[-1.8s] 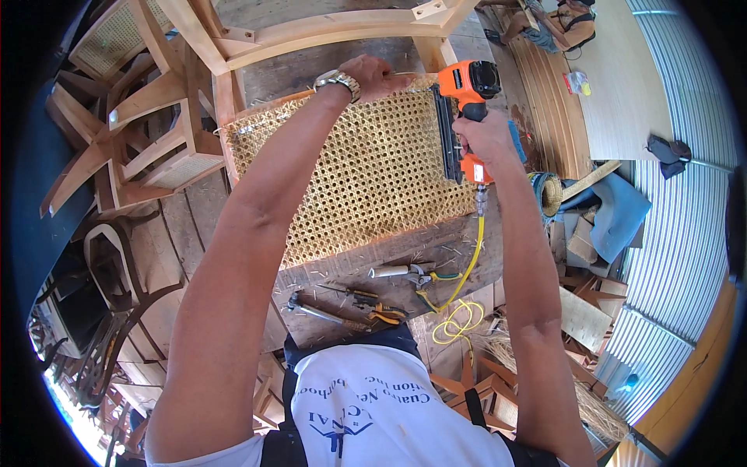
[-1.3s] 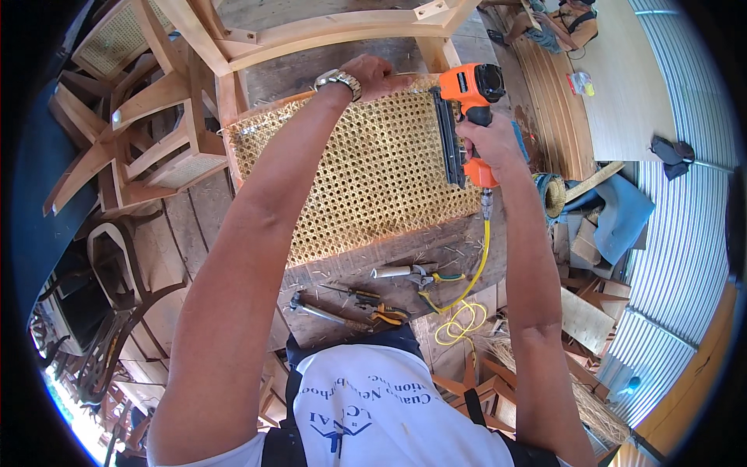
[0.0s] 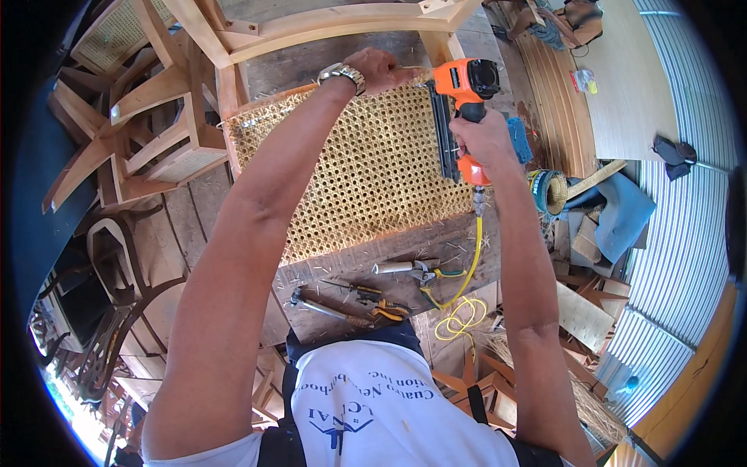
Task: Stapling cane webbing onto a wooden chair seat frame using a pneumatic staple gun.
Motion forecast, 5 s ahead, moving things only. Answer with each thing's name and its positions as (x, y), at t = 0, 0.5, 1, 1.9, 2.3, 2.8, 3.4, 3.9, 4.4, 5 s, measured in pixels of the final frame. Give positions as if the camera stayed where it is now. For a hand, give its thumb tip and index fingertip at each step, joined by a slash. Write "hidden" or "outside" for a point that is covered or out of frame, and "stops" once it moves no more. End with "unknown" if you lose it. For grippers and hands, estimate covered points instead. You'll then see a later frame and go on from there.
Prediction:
orange pneumatic staple gun: (463, 107) (463, 107) (455, 108) (523, 176) (484, 121) (459, 106) (458, 106) (443, 108) (451, 109) (436, 106)
left hand: (419, 76)/(389, 80) (418, 70)/(383, 79) (419, 70)/(384, 79) (317, 88)/(277, 101) (326, 89)/(281, 103) (328, 91)/(282, 100) (331, 89)/(283, 99) stops
right hand: (454, 125)/(457, 127) (455, 126)/(456, 127) (449, 124)/(452, 125) (515, 187)/(516, 186) (473, 141)/(477, 140) (448, 127)/(454, 127) (448, 125)/(455, 124) (435, 126)/(439, 131) (440, 129)/(444, 128) (424, 128)/(427, 127)

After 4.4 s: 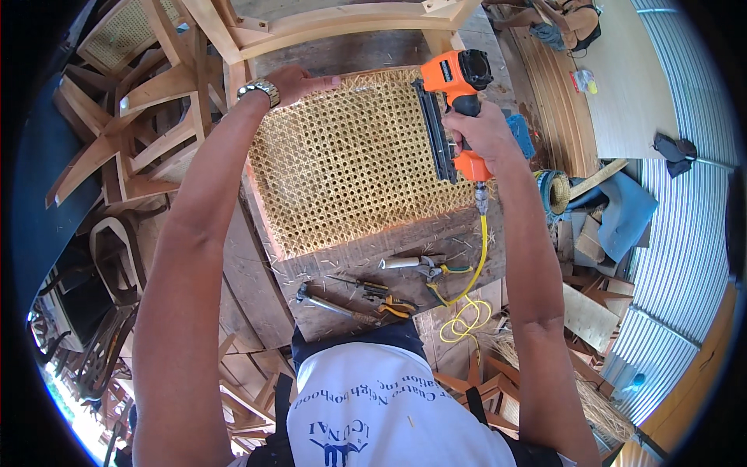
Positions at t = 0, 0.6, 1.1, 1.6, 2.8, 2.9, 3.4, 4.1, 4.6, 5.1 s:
orange pneumatic staple gun: (454, 103) (440, 100) (438, 105) (428, 102) (417, 108) (412, 109) (418, 107) (415, 105) (416, 100) (447, 103)
right hand: (444, 122)/(447, 121) (429, 121)/(431, 121) (428, 128)/(431, 128) (419, 123)/(422, 124) (408, 126)/(411, 129) (406, 127)/(410, 128) (410, 130)/(412, 131) (408, 127)/(410, 129) (409, 123)/(411, 122) (439, 124)/(443, 125)

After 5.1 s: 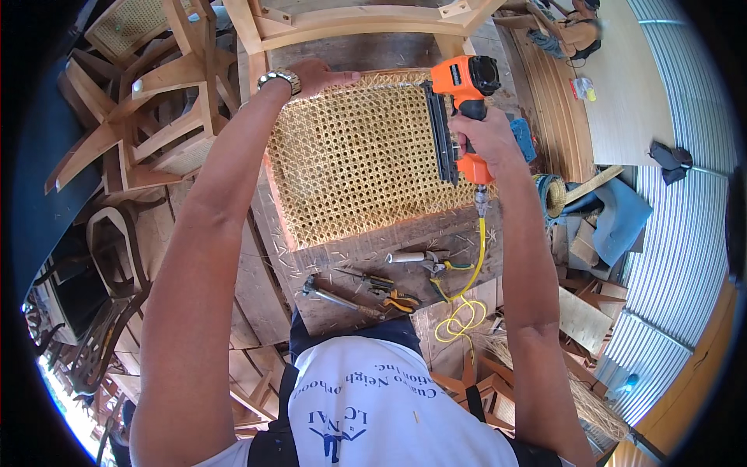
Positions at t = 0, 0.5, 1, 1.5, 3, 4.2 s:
orange pneumatic staple gun: (462, 105) (452, 102) (452, 102) (479, 102) (465, 102) (508, 113)
right hand: (453, 124)/(457, 125) (443, 121)/(447, 121) (442, 121)/(443, 120) (467, 119)/(470, 121) (456, 119)/(460, 121) (500, 129)/(504, 128)

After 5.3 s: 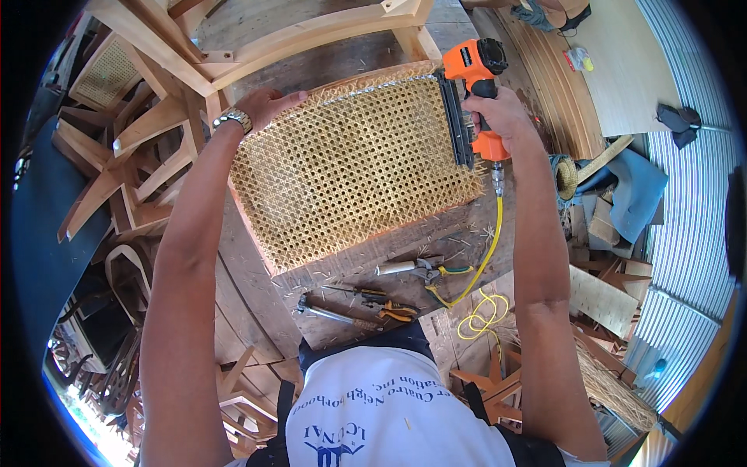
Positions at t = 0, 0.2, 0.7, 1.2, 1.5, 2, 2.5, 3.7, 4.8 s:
orange pneumatic staple gun: (474, 89) (472, 89) (426, 112) (361, 120) (354, 127) (350, 129) (359, 128) hidden (344, 124)
left hand: (307, 96)/(276, 116) (308, 96)/(276, 116) (314, 96)/(273, 114) (318, 94)/(276, 113) (320, 95)/(281, 116) (322, 95)/(288, 117) stops
right hand: (465, 105)/(469, 105) (461, 104)/(465, 104) (417, 132)/(424, 131) (357, 145)/(364, 144) (349, 152)/(356, 150) (344, 152)/(351, 151) (349, 151)/(357, 145) unknown

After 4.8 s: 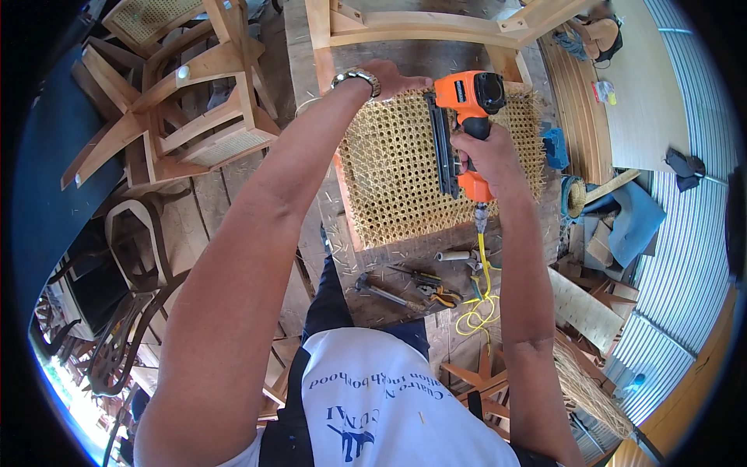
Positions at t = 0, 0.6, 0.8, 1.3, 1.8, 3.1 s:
orange pneumatic staple gun: (466, 121) (458, 129) (448, 127) (487, 124) (473, 122) (472, 131)
right hand: (457, 141)/(460, 142) (445, 145)/(447, 141) (441, 144)/(444, 138) (479, 144)/(481, 142) (464, 141)/(467, 142) (464, 149)/(467, 149)

